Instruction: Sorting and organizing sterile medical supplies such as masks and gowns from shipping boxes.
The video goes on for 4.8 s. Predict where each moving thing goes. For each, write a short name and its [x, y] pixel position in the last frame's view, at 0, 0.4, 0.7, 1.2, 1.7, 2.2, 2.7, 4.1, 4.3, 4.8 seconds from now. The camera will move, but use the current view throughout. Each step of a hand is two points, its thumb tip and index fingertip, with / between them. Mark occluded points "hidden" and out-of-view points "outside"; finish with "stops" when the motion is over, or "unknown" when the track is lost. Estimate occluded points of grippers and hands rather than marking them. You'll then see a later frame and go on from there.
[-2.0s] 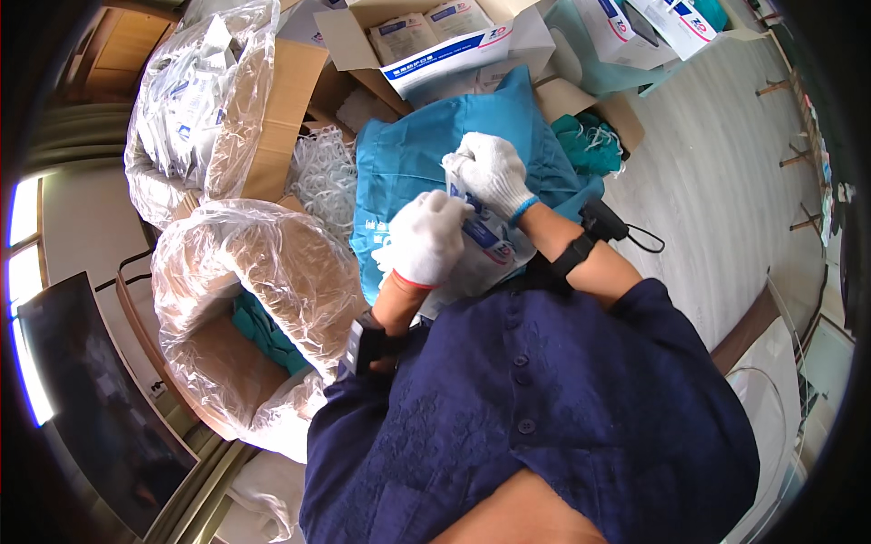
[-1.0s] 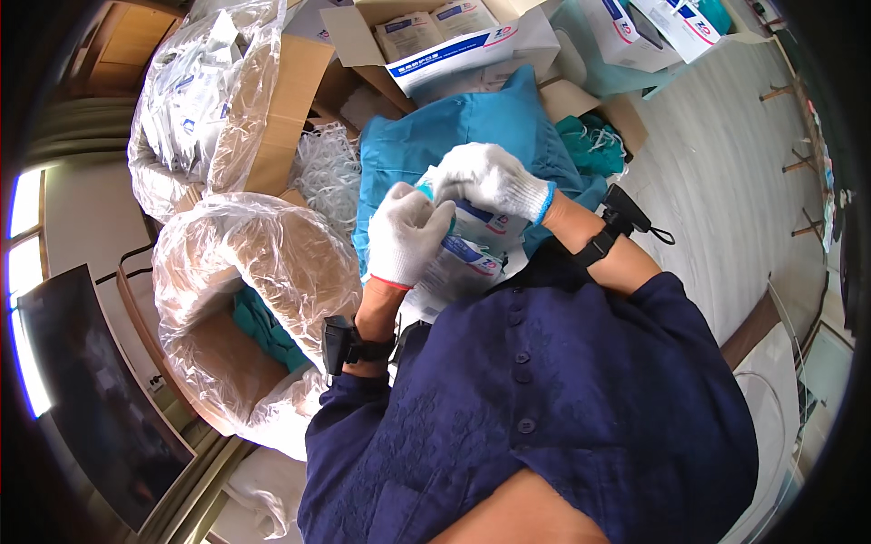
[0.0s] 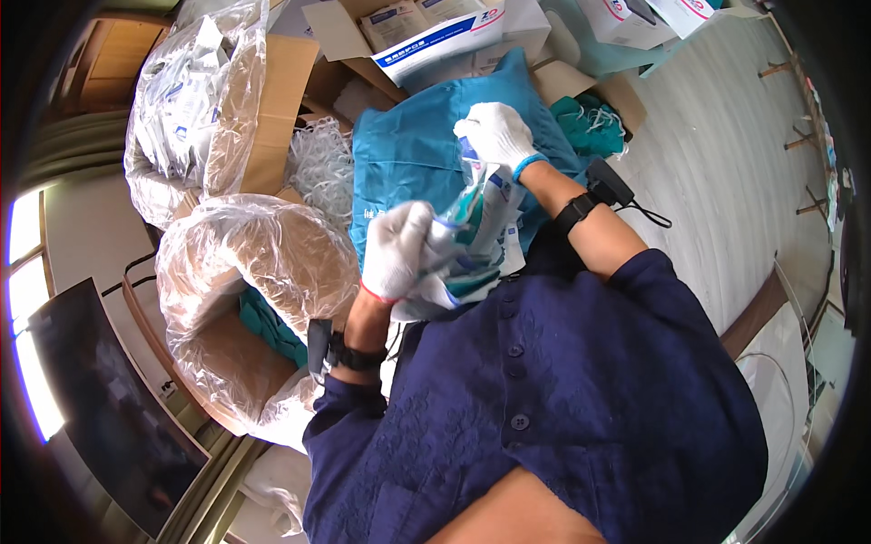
bunch of opened white mask wrappers: [472, 238] [458, 234] [466, 226] [576, 143] [608, 138] [598, 129] [608, 152] [657, 191] [659, 185] [676, 158]
teal folded mask: [470, 207] [455, 204] [479, 200] hidden hidden hidden hidden [638, 145] [610, 97] [598, 116]
left hand: [423, 204]/[435, 228] [421, 263]/[420, 195] [445, 245]/[443, 220] [572, 125]/[571, 111] [584, 112]/[582, 120] [563, 135]/[561, 143] [578, 129]/[576, 137] [608, 122]/[613, 112] [573, 83]/[572, 77] [599, 120]/[575, 94]
right hand: [460, 125]/[472, 127] [478, 143]/[481, 147] [487, 137]/[485, 145] [670, 131]/[624, 120] [632, 152]/[626, 143] [612, 138]/[619, 141] [628, 160]/[639, 165] [681, 206]/[680, 195] [687, 213]/[687, 201] [679, 188]/[679, 175]

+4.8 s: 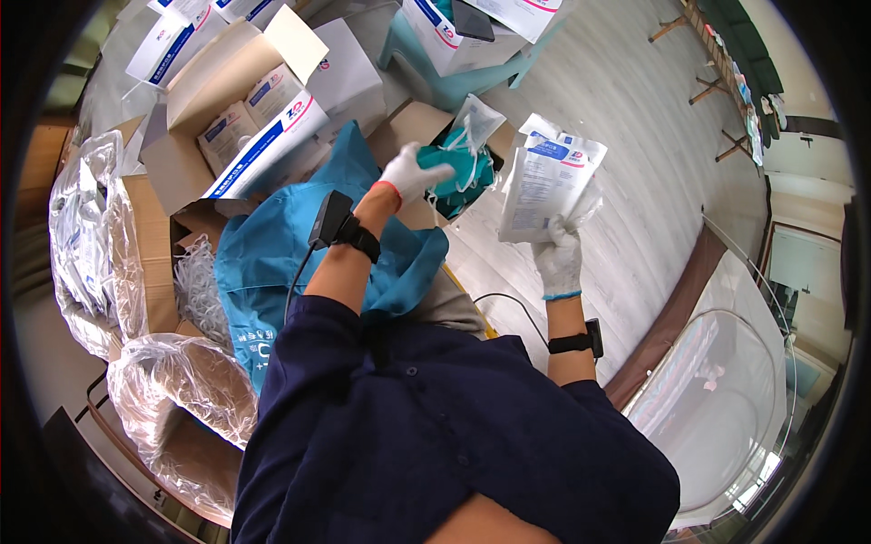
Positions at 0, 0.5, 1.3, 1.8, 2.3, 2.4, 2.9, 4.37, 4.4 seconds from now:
bunch of opened white mask wrappers: [547, 184] [399, 189] [383, 203] [357, 220] [349, 243] [355, 247] [347, 242] [76, 286] [78, 289]
single clear mask pouch: [476, 122] [476, 122] [534, 114] [396, 170] [370, 195] [370, 199] [364, 212] hidden hidden
teal folded mask with white straps: hidden hidden [527, 123] [399, 158] [362, 194] [363, 198] [413, 218] hidden hidden
left hand: [448, 173]/[424, 147] [382, 194]/[381, 177] [369, 206]/[369, 195] [331, 190]/[348, 186] [339, 231]/[338, 220] [340, 233]/[340, 222] [339, 246]/[339, 232] [77, 278]/[93, 268] [81, 279]/[99, 274]
right hand: [555, 216]/[555, 199] [452, 192]/[441, 185] [541, 135]/[549, 128] [424, 276]/[407, 240] [400, 242]/[397, 231] [405, 208]/[405, 201] [435, 215]/[439, 215] [505, 222]/[505, 224] [505, 218]/[504, 219]

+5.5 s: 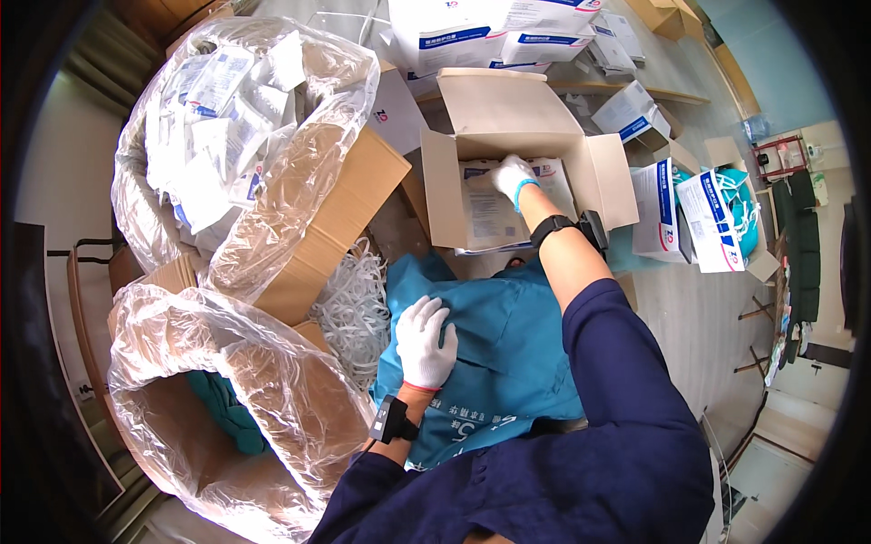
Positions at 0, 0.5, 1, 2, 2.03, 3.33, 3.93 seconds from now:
stack of white mask packets: [493, 204] [502, 199] [488, 202] [527, 352] [521, 365] [496, 387] [486, 387]
left hand: [448, 328]/[446, 311] [452, 323]/[450, 308] [451, 319]/[450, 307] [524, 351]/[489, 282] [521, 354]/[495, 288] [510, 364]/[509, 339] [483, 362]/[488, 336]
right hand: [495, 174]/[505, 172] [509, 169]/[517, 155] [488, 172]/[495, 161] [553, 324]/[543, 291] [549, 335]/[542, 303] [627, 380]/[629, 352] [557, 450]/[556, 447]

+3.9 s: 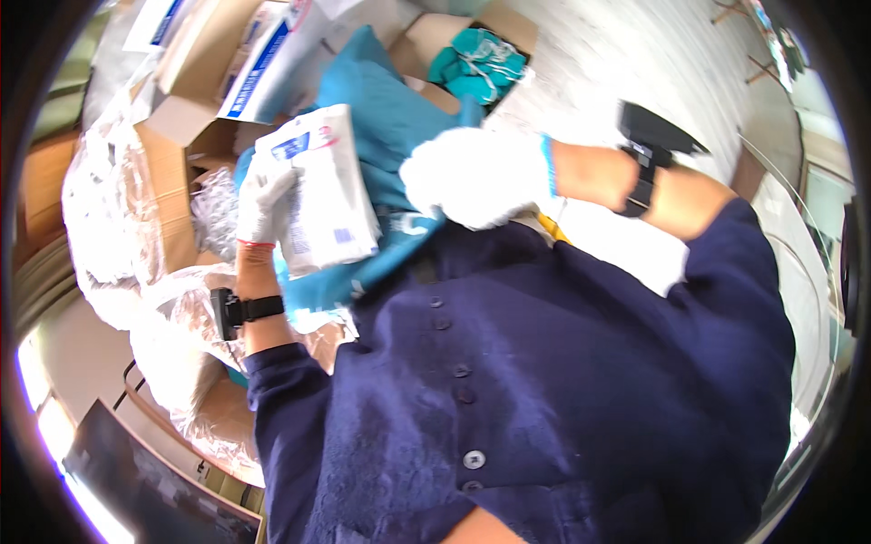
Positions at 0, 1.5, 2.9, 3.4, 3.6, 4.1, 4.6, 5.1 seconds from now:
stack of white mask packets: [321, 190] [362, 230] [371, 211] [373, 214] [377, 225] [379, 243] [378, 228] [367, 238]
teal folded mask: hidden hidden [360, 221] [367, 225] [368, 227] [371, 254] [373, 244] [376, 234]
left hand: [296, 170]/[296, 146] [357, 196]/[347, 192] [328, 168]/[297, 157] [312, 157]/[297, 163] [329, 172]/[317, 173] [350, 185]/[333, 183] [379, 214]/[367, 228] [342, 184]/[310, 173]
right hand: [450, 209]/[444, 206] [346, 183]/[351, 173] [361, 144]/[373, 135] [365, 150]/[373, 136] [353, 138]/[350, 117] [333, 176]/[339, 161] [335, 149]/[351, 143] [337, 161]/[350, 147]

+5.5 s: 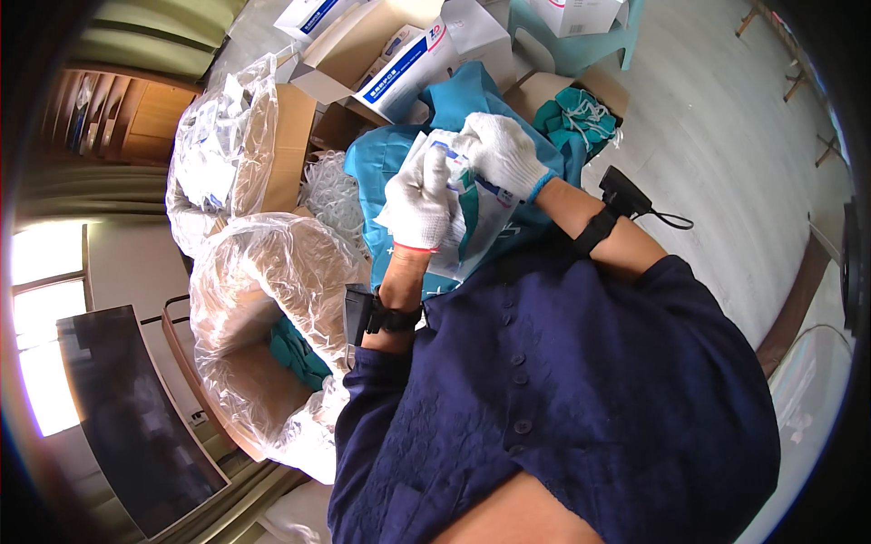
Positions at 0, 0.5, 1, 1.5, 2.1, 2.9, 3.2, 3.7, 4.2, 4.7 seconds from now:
stack of white mask packets: [465, 211] [461, 213] [466, 209] [460, 200] [468, 209] [459, 202] [475, 196] [473, 209] [476, 211] [470, 199]
teal folded mask: [468, 211] [457, 217] [454, 211] [326, 172] [417, 213] [445, 247] [426, 284] [425, 196] [422, 220] [411, 288]
left hand: [435, 151]/[447, 174] [399, 171]/[420, 212] [435, 205]/[422, 172] [296, 184]/[291, 175] [433, 162]/[421, 155] [457, 190]/[460, 192] [407, 202]/[408, 215] [445, 141]/[429, 149] [457, 160]/[454, 159] [387, 227]/[392, 235]
right hand: [453, 138]/[466, 140] [454, 136]/[464, 135] [450, 136]/[461, 129] [467, 152]/[486, 146] [465, 140]/[455, 123] [461, 142]/[472, 140] [468, 148]/[472, 137] [466, 120]/[481, 120] [450, 140]/[463, 136] [468, 138]/[480, 134]

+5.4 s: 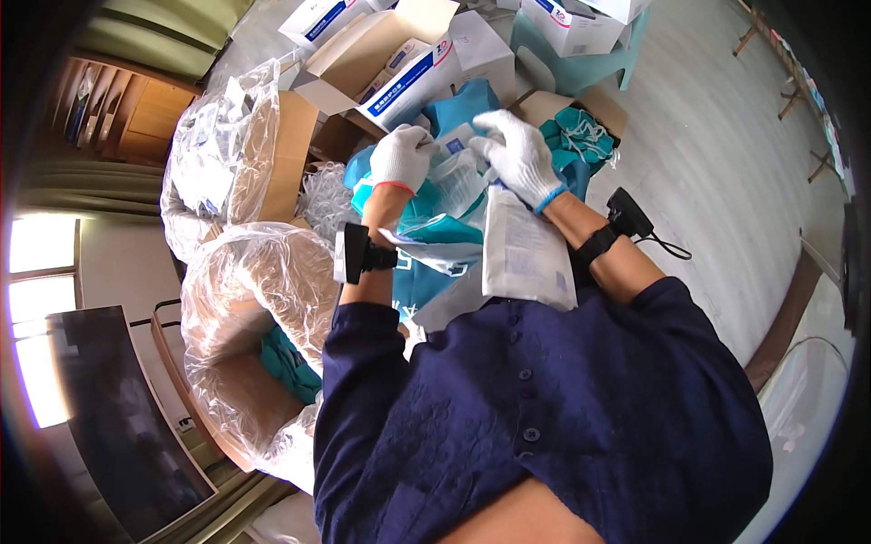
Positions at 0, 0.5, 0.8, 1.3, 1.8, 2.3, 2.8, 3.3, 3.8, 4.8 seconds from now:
stack of white mask packets: [483, 224] [486, 242] [481, 229] [476, 246] [482, 248] [508, 246] [488, 225] [548, 156] [479, 173] [487, 194]
teal folded mask: [406, 204] [415, 243] [402, 277] [380, 235] [396, 243] [397, 257] [353, 254] [376, 281] stops
left hand: [435, 149]/[429, 146] [464, 186]/[463, 183] [481, 248]/[479, 252] [414, 174]/[398, 168] [454, 179]/[445, 177] [480, 239]/[479, 238] [327, 156]/[344, 166] [458, 192]/[439, 147] [487, 276]/[469, 221] [343, 247]/[349, 226]
right hand: [476, 140]/[479, 125] [461, 162]/[468, 162] [469, 159]/[477, 163] [448, 179]/[457, 172] [459, 169]/[461, 161] [468, 166]/[476, 170] [513, 139]/[511, 144] [569, 100]/[560, 101] [472, 163]/[464, 165] [449, 161]/[440, 163]

